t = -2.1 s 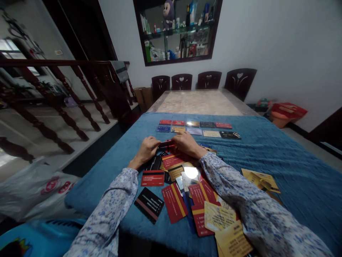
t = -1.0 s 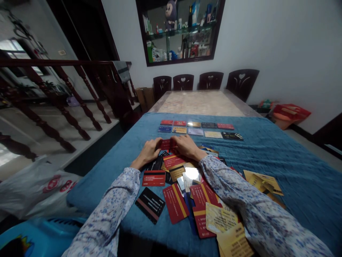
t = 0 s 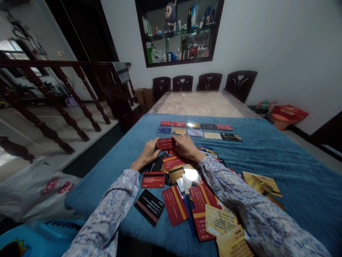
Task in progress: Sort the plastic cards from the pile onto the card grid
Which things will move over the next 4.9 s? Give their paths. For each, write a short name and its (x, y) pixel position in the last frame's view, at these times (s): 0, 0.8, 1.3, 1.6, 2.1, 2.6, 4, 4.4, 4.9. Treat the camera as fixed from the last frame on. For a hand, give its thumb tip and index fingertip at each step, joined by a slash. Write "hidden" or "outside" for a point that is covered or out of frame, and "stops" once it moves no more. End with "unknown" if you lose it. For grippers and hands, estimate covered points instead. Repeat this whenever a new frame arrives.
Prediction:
red plastic card with white text: (166, 143) (166, 143) (168, 143) (173, 142) (195, 135) (212, 129) (225, 124) stops
left hand: (158, 150)/(161, 139) (159, 149)/(161, 139) (160, 148)/(163, 140) (165, 147)/(168, 140) (185, 141)/(189, 134) (202, 136)/(205, 130) (217, 127)/(215, 126) stops
right hand: (176, 148)/(171, 137) (175, 147)/(173, 141) (176, 147)/(174, 140) (182, 147)/(181, 141) (203, 142)/(202, 136) (221, 137)/(218, 131) (231, 129)/(228, 126) (231, 129)/(226, 126) (230, 130)/(226, 128)

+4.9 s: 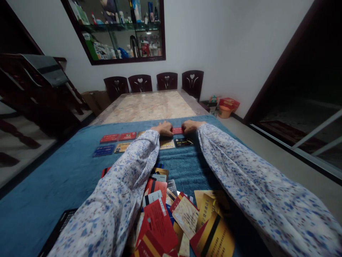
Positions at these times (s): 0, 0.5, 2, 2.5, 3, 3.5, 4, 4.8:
red plastic card with white text: hidden hidden hidden hidden hidden hidden (112, 188) (114, 176)
left hand: (171, 135)/(170, 135) (170, 131)/(172, 129) (110, 177)/(113, 180) (104, 211)/(97, 200) (108, 195)/(103, 194) (106, 198)/(110, 192) (102, 197)/(107, 194) (101, 183)/(108, 180)
right hand: (185, 135)/(182, 133) (184, 134)/(181, 125) (140, 165)/(139, 167) (116, 197)/(120, 191) (119, 193)/(119, 189) (124, 194)/(121, 187) (120, 189)/(121, 186) (123, 172)/(124, 172)

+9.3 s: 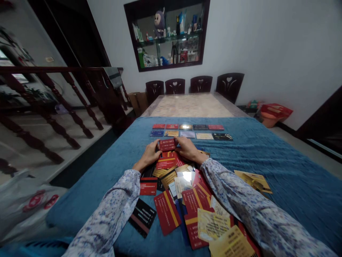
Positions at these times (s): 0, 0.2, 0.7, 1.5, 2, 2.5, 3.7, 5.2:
red plastic card with white text: (167, 144) (167, 144) (167, 145) (188, 137) (206, 132) (215, 125) stops
left hand: (160, 152)/(161, 141) (160, 151)/(161, 141) (160, 151)/(162, 143) (178, 144)/(180, 138) (196, 136)/(198, 133) (205, 130)/(206, 126) (207, 128)/(207, 128) (203, 126)/(203, 122)
right hand: (177, 149)/(172, 141) (176, 149)/(172, 141) (176, 150)/(174, 143) (196, 144)/(195, 140) (215, 137)/(212, 132) (223, 131)/(221, 127) (223, 129)/(219, 127) (222, 126)/(220, 123)

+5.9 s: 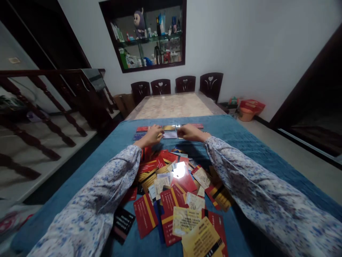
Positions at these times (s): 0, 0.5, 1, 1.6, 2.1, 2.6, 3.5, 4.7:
red plastic card with yellow stripe: (150, 166) (150, 166) (150, 166) (150, 165) (150, 162) (151, 160) (151, 152) (151, 150)
left hand: (163, 136)/(164, 136) (147, 148)/(147, 150) (143, 163)/(142, 162) (144, 173)/(142, 165) (142, 169)/(141, 164) (141, 166)/(143, 164) (142, 155)/(146, 154) (144, 153)/(147, 150)
right hand: (183, 136)/(179, 138) (163, 148)/(160, 150) (153, 166)/(153, 160) (154, 166)/(154, 160) (154, 167)/(156, 159) (154, 166)/(156, 159) (157, 151)/(156, 152) (156, 147)/(154, 147)

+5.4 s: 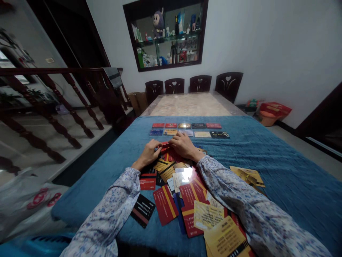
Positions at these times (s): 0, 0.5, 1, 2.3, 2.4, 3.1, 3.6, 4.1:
red plastic card with yellow stripe: (165, 145) (164, 145) (164, 145) (164, 144) (164, 143) (165, 145) (162, 142) (158, 134)
left hand: (161, 147)/(163, 148) (157, 146)/(159, 147) (157, 148)/(157, 146) (157, 151)/(160, 139) (157, 150)/(160, 139) (158, 151)/(160, 145) (154, 147)/(157, 141) (150, 139)/(154, 134)
right hand: (171, 144)/(169, 145) (173, 143)/(170, 142) (174, 144)/(170, 140) (173, 147)/(169, 138) (173, 147)/(169, 139) (174, 148)/(172, 144) (170, 147)/(170, 141) (165, 136)/(166, 134)

